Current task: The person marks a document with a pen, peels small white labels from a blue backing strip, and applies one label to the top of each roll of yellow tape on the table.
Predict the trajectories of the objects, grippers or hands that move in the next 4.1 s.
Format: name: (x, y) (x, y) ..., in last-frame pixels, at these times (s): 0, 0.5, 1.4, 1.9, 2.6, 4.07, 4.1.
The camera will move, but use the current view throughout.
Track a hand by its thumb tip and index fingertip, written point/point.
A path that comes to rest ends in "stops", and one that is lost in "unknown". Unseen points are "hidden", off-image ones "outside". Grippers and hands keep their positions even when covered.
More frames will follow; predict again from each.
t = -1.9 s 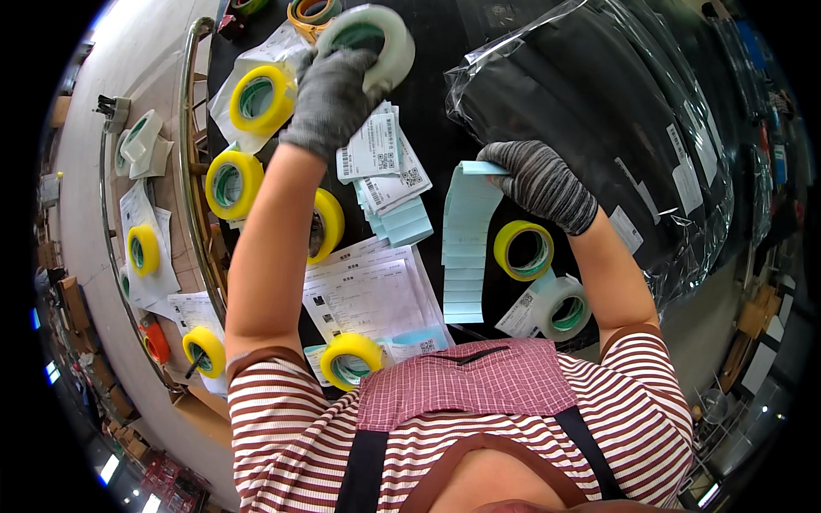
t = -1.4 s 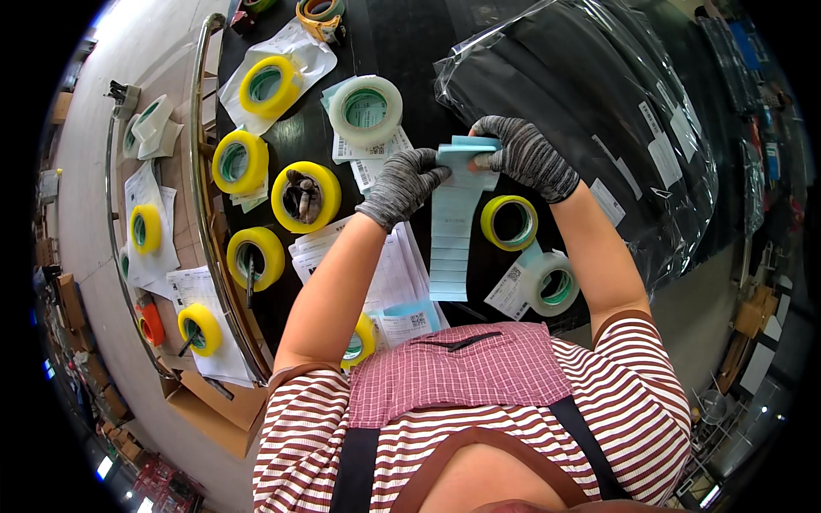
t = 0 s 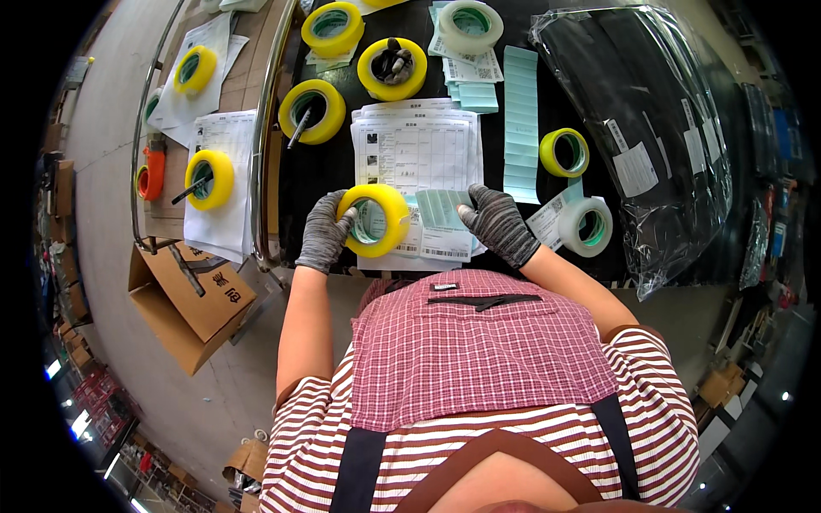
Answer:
yellow tape roll: (373, 219) (380, 216) (376, 203) stops
short folded blue label strip: (443, 209) (421, 207) (453, 212) stops
long blue barcode label strip: (521, 124) (521, 124) (532, 102) (594, 98) (687, 173) (551, 244) (550, 244)
left hand: (353, 211)/(346, 195) (360, 209)/(351, 192) (464, 192)/(467, 177) (499, 157)/(498, 133) (557, 128)/(558, 106) (455, 141)/(450, 155) (454, 143)/(449, 157)
right hand: (459, 207)/(471, 204) (425, 208)/(438, 208) (555, 174)/(554, 170) (680, 164)/(678, 157) (764, 247)/(765, 231) (561, 251)/(554, 233) (560, 251)/(553, 232)

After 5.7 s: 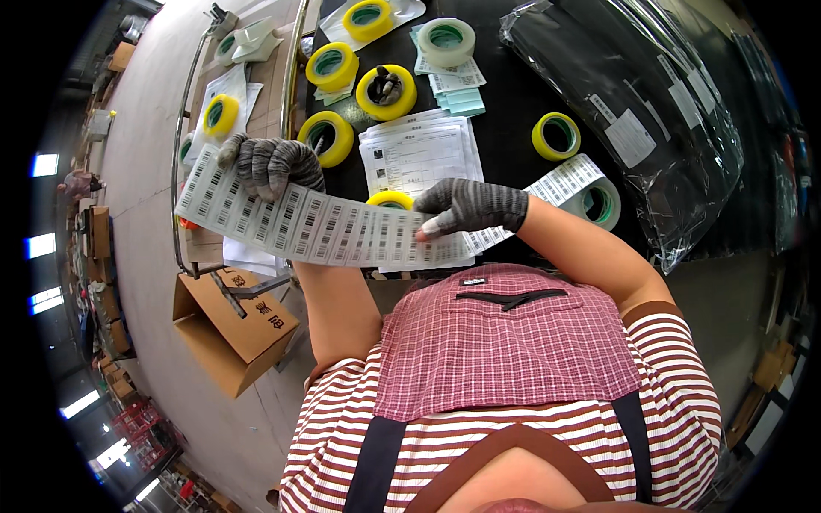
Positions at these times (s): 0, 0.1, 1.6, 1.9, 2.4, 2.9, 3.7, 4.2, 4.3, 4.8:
long blue barcode label strip: (391, 239) (388, 225) (488, 232) (506, 236) (516, 242) (509, 232) (516, 238) stops
blue barcode label strip piece: hidden hidden hidden hidden hidden hidden (400, 197) (416, 190) (422, 204) (437, 182)
left hand: (215, 163)/(224, 163) (212, 175)/(220, 174) (431, 199)/(437, 168) (500, 229)/(496, 210) (509, 226)/(504, 219) (487, 194)/(486, 203) (332, 102)/(361, 122) (296, 159)/(301, 136) (386, 193)/(380, 154) (401, 171)/(400, 157)
right hand: (433, 238)/(423, 227) (444, 228)/(436, 222) (507, 230)/(498, 222) (518, 227)/(512, 219) (512, 218)/(505, 218) (502, 198)/(498, 209) (475, 213)/(463, 170) (442, 207)/(429, 194) (440, 207)/(428, 194) (487, 210)/(470, 192)

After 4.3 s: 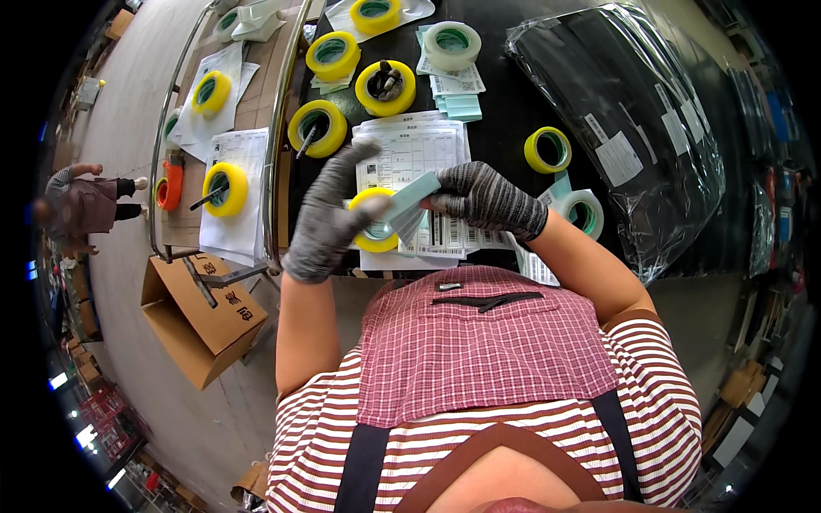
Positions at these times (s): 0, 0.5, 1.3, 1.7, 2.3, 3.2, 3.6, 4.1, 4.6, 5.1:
yellow tape roll: (376, 221) (376, 221) (369, 223) (383, 229) (396, 225) stops
long blue barcode label strip: (494, 242) (494, 242) (494, 242) (494, 242) (483, 204) (423, 161) (441, 194) (462, 188) (465, 182) (440, 177)
blue barcode label strip piece: (410, 204) (430, 183) (418, 209) (418, 221) (452, 234) stops
left hand: (381, 189)/(376, 149) (400, 168)/(400, 154) (350, 224)/(346, 211) (365, 228)/(351, 215) (422, 182)/(424, 175) (263, 166)/(267, 151) (275, 215)/(277, 205) (288, 219)/(279, 218) (286, 212)/(279, 213) (321, 166)/(318, 163)
right hand: (430, 209)/(418, 194) (479, 214)/(461, 195) (443, 219)/(445, 213) (427, 229)/(433, 218) (474, 148)/(453, 144) (553, 202)/(556, 188) (585, 196)/(598, 196) (596, 190)/(610, 189) (599, 187)/(612, 185) (540, 208)/(541, 202)

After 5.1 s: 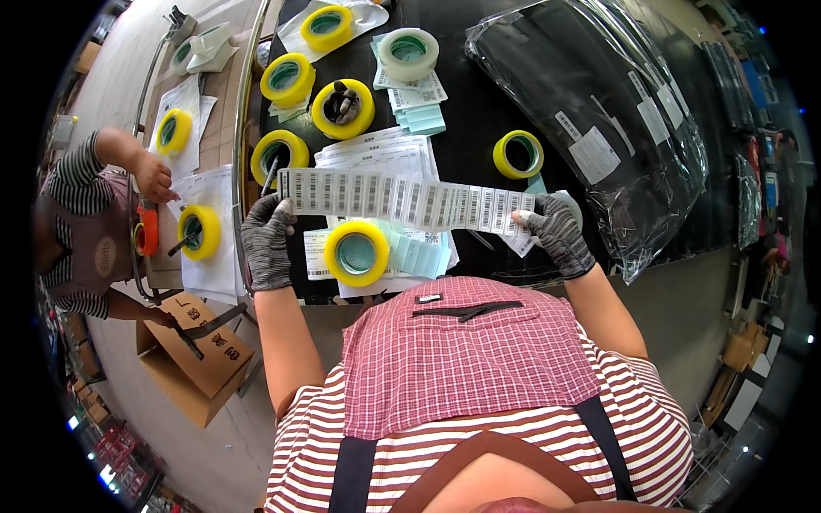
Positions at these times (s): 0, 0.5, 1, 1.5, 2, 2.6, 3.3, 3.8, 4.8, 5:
long blue barcode label strip: (405, 201) (458, 208) (469, 210) (455, 200) (473, 226) (460, 212) (407, 226) (394, 243) (406, 259) (406, 259)
left hand: (287, 201)/(283, 197) (432, 221)/(427, 212) (425, 188)/(425, 176) (398, 173)/(434, 169) (427, 203)/(434, 188) (424, 204)/(428, 198) (333, 255)/(324, 240) (334, 258)/(325, 242) (353, 243)/(339, 219) (389, 241)/(391, 206)
right hand: (515, 217)/(516, 210) (495, 215)/(483, 212) (510, 225)/(499, 216) (521, 204)/(501, 195) (506, 195)/(512, 174) (485, 230)/(479, 219) (418, 232)/(421, 227) (393, 248)/(398, 239) (437, 231)/(439, 212) (432, 239)/(438, 226)

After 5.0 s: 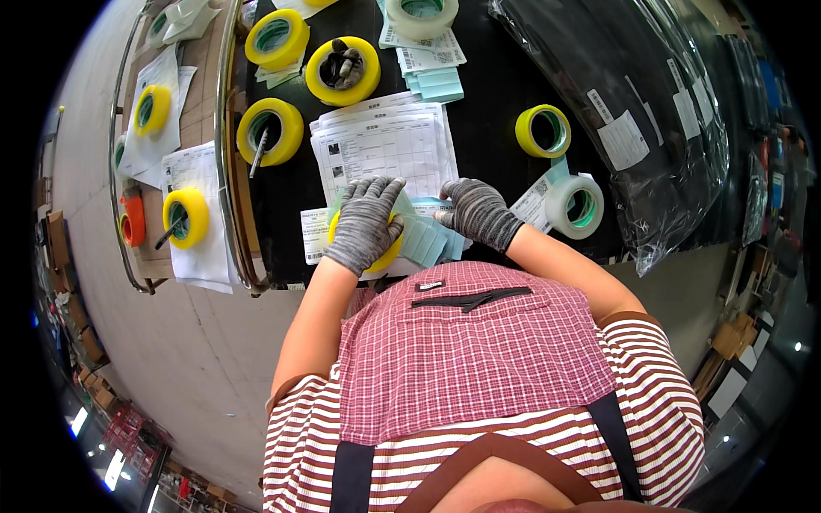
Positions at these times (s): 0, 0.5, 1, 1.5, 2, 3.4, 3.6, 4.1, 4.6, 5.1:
clear tape roll: (421, 12) (421, 12) (422, 8) outside stops
stack of white shipping labels: (426, 49) (426, 49) (426, 49) (426, 49) (421, 38) (385, 18) (386, 19) (381, 54) (337, 83) (340, 79)
single white shipping label: hidden hidden hidden hidden hidden outside outside outside (422, 22) (430, 1)
left hand: (397, 219)/(398, 180) (405, 234)/(411, 196) (400, 71)/(410, 50) (402, 73)/(408, 58) (410, 81)/(418, 59) (352, 28)/(356, 20) (347, 26)/(353, 19) (356, 51)/(360, 43) (317, 80)/(328, 71) (320, 78)/(334, 66)
right hand: (443, 216)/(449, 201) (440, 235)/(441, 224) (439, 38)/(436, 16) outside (422, 6)/outside (451, 33)/(443, 39) (452, 41)/(443, 45) (421, 58)/(421, 54) (423, 43)/(452, 16) (451, 21)/(455, 22)

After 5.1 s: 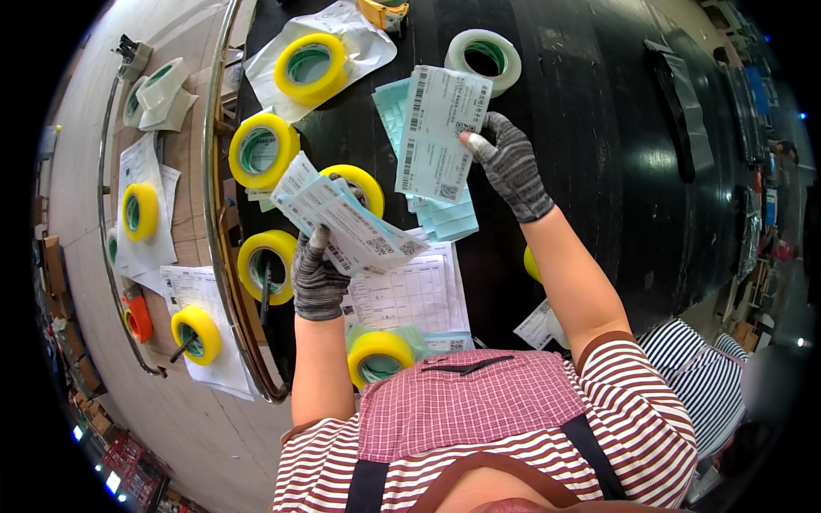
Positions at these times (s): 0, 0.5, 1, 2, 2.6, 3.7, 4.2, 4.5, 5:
stack of white shipping labels: (343, 221) (339, 238) (325, 242) (391, 278) (350, 261) (344, 259) (346, 261) (348, 259) (355, 249)
small blue label strip: hidden (426, 131) (425, 133) (413, 253) (425, 287) (415, 280) (416, 286) (414, 294) (424, 280)
blue label strip with barcode end: hidden hidden hidden (427, 161) (427, 163) (321, 224) (331, 219) (337, 215) (349, 203)
folded blue label strip: (448, 218) (448, 218) (448, 218) (448, 218) (448, 218) (448, 218) (427, 165) stops
left hand: (322, 233)/(333, 200) (326, 258)/(327, 225) (311, 254)/(306, 215) (382, 280)/(385, 250) (329, 269)/(325, 225) (328, 276)/(325, 241) (325, 271)/(325, 229) (330, 268)/(328, 225) (338, 259)/(339, 216)
right hand: (461, 137)/(465, 132) (447, 149)/(443, 137) (436, 139)/(433, 90) (438, 244)/(432, 223) (427, 140)/(421, 84) (441, 111)/(442, 94) (414, 130)/(430, 91) (419, 131)/(430, 97) (421, 133)/(437, 103)

